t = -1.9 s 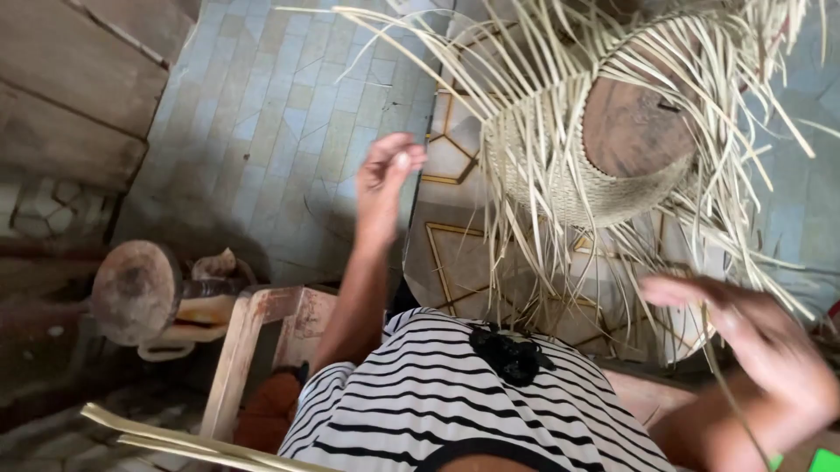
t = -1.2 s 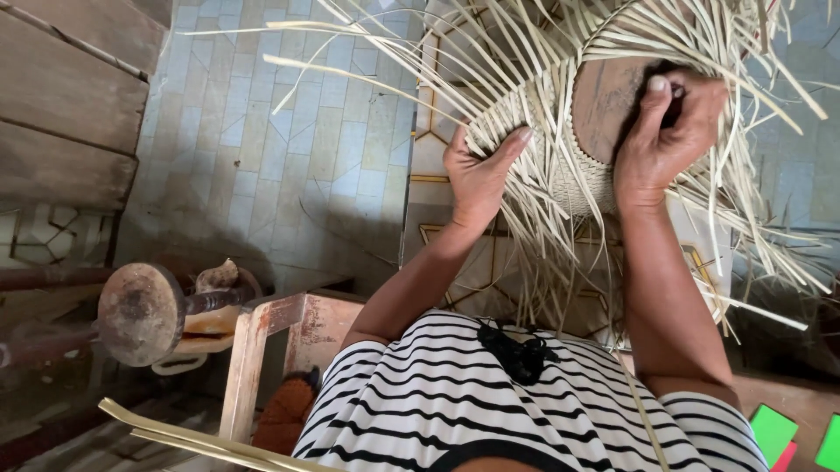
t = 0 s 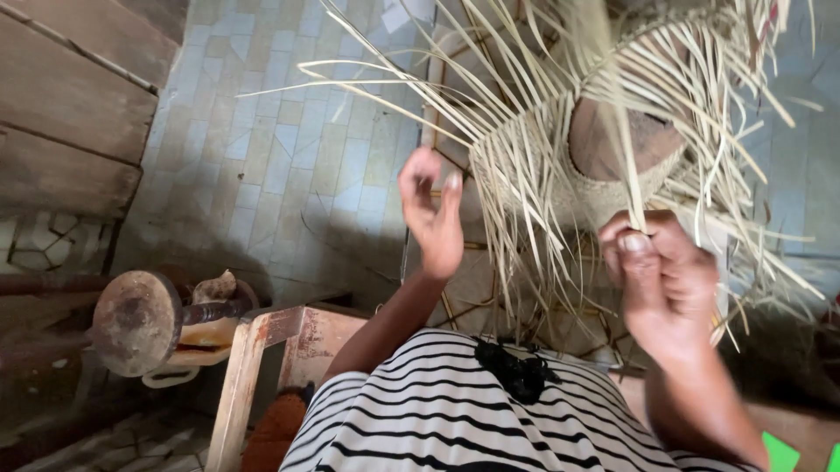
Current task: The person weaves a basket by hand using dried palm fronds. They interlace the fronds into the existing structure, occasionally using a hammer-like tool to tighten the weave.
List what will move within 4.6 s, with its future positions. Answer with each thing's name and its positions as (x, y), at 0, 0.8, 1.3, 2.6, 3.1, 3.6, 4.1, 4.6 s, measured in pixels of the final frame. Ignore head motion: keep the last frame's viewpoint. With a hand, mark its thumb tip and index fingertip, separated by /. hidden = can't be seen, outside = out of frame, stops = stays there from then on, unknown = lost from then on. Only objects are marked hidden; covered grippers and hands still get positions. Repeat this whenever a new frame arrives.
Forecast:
long dried palm frond strip: (627, 157) (469, 213) (251, 167) (533, 208) (618, 229) (500, 173) (577, 148) (568, 160)
left hand: (456, 175)/(428, 152) (487, 236)/(496, 227) (258, 171)/(270, 177) (523, 245)/(538, 253) (556, 254)/(568, 256) (200, 206)/(208, 187) (503, 198)/(510, 164) (513, 211)/(517, 204)
right hand: (627, 236)/(601, 244) (505, 254)/(494, 254) (594, 288)/(581, 285) unknown

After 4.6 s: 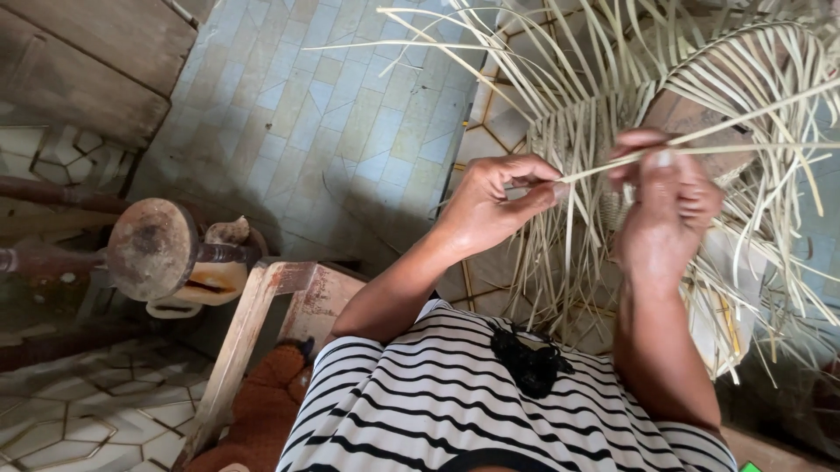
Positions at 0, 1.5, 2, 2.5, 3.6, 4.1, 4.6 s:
partly woven basket on a wooden mold: (663, 142) (663, 142) (663, 142) (663, 142) (689, 144) (683, 148) (696, 149)
long dried palm frond strip: (617, 163) (564, 229) (74, 339) hidden (762, 17) (725, 43) (630, 105)
left hand: (566, 196)/(571, 190) (499, 224)/(508, 216) (103, 369)/(118, 373) (307, 152)/(328, 108) (693, 70)/(680, 60) (689, 20)/outside (594, 103)/(616, 85)
right hand: (660, 155)/(632, 162) (665, 237)/(667, 255) outside (706, 335)/(728, 256) (778, 13)/(763, 25) (708, 58)/(708, 57) (553, 151)/(549, 152)

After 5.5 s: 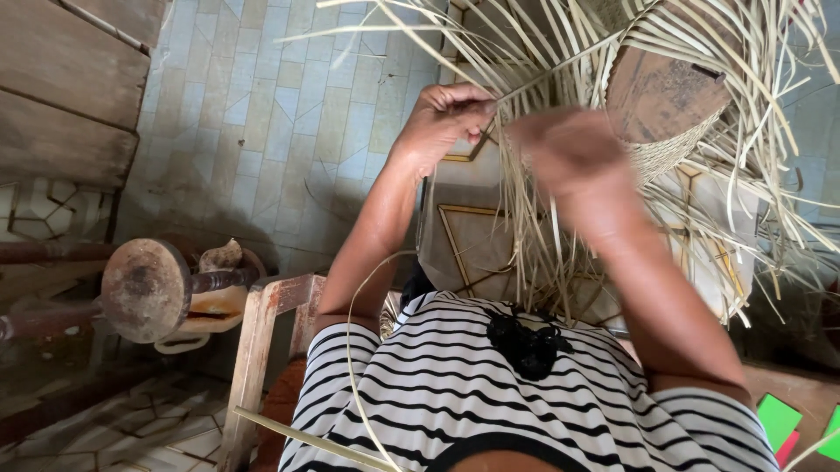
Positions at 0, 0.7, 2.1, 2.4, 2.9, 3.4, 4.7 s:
partly woven basket on a wooden mold: (630, 105) (628, 93) (627, 81) (618, 75) (620, 73) (626, 65) (623, 73)
long dried palm frond strip: (505, 94) (468, 79) (464, 65) hidden hidden hidden hidden
left hand: (493, 112)/(502, 100) (487, 99)/(497, 100) (484, 93)/(494, 96) (478, 81)/(491, 90) (484, 84)/(484, 70) (484, 75)/(490, 68) (496, 74)/(495, 83)
right hand: (536, 135)/(508, 124) (533, 107)/(486, 94) (507, 89)/(488, 79) (496, 63)/(478, 49) (480, 62)/(476, 55) (499, 108)/(485, 84) (478, 38)/(459, 29)

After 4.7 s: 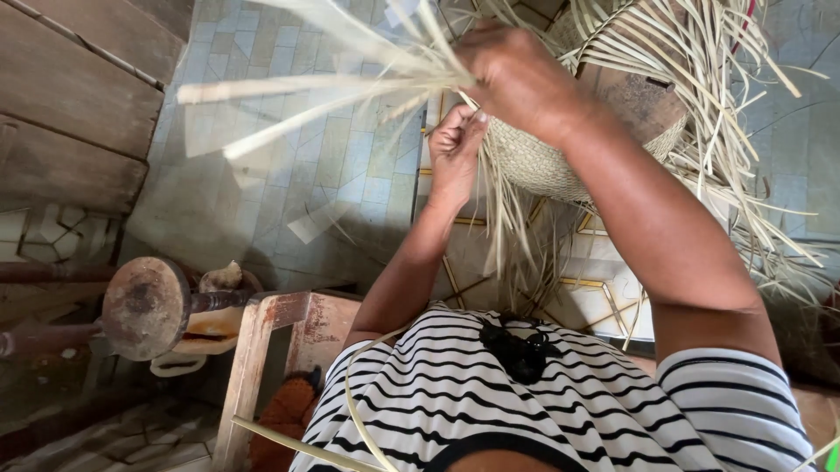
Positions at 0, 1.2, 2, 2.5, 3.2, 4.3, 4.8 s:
left hand: (485, 116)/(484, 124) (492, 114)/(481, 128) (493, 118)/(497, 98) (492, 117)/(487, 103) (500, 113)/(497, 93) (497, 110)/(501, 100) (509, 103)/(507, 92)
right hand: (467, 88)/(451, 81) (469, 92)/(477, 89) (487, 69)/(487, 94) (509, 137)/(486, 112) (479, 60)/(488, 57) (506, 125)/(499, 109) (478, 65)/(474, 37)

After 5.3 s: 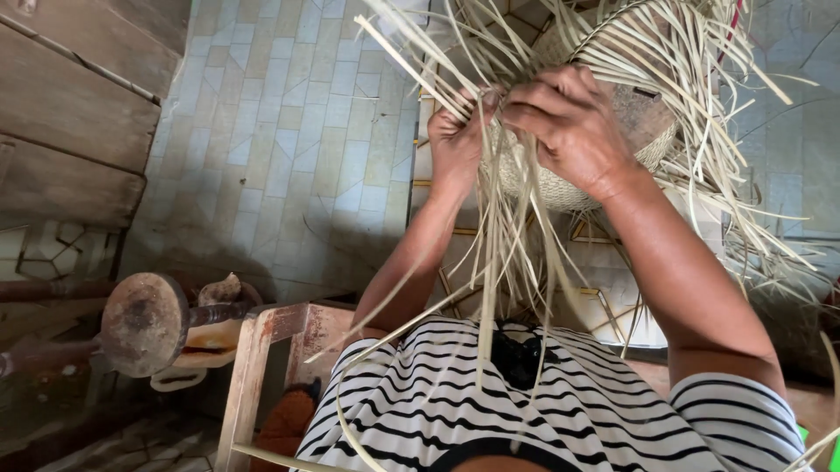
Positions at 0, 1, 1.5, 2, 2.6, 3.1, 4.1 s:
partly woven basket on a wooden mold: (591, 121) (587, 122) (590, 121) (593, 118) (595, 123) (590, 125) (572, 129)
left hand: (492, 100)/(499, 95) (497, 117)/(500, 111) (501, 107)/(494, 93) (507, 107)/(507, 85) (506, 103)/(498, 82) (523, 105)/(523, 99) (522, 91)/(522, 81)
right hand: (522, 128)/(500, 108) (505, 107)/(504, 94) (508, 98)/(510, 84) (510, 61)/(506, 68) (537, 113)/(521, 114) (518, 71)/(516, 52) (526, 104)/(515, 96)

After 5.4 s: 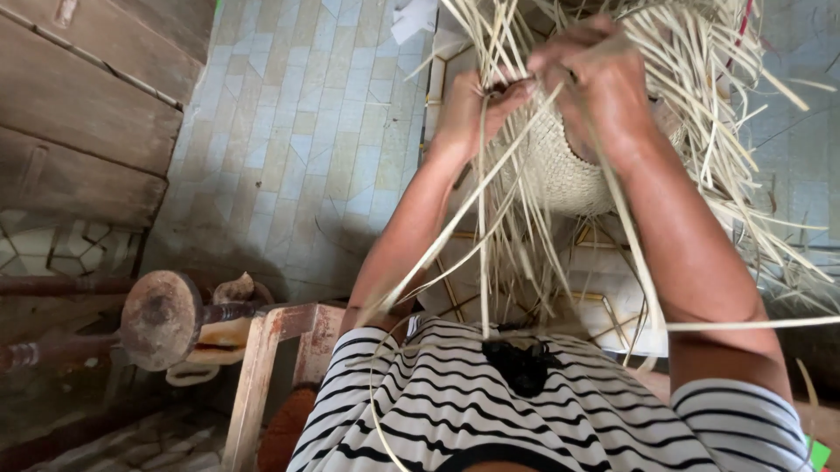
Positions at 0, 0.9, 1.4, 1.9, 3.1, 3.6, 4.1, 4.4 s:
left hand: (528, 92)/(526, 99) (534, 90)/(534, 88) (505, 79)/(515, 80) (523, 96)/(523, 85) (522, 94)/(523, 100) (528, 92)/(534, 92) (539, 92)/(537, 92) (532, 88)/(528, 92)
right hand: (553, 61)/(540, 73) (562, 389)/(543, 378) (651, 294)/(651, 296) (582, 454)/(616, 432) (541, 116)/(551, 102) (529, 124)/(536, 115) (543, 48)/(533, 52) (566, 86)/(536, 76)

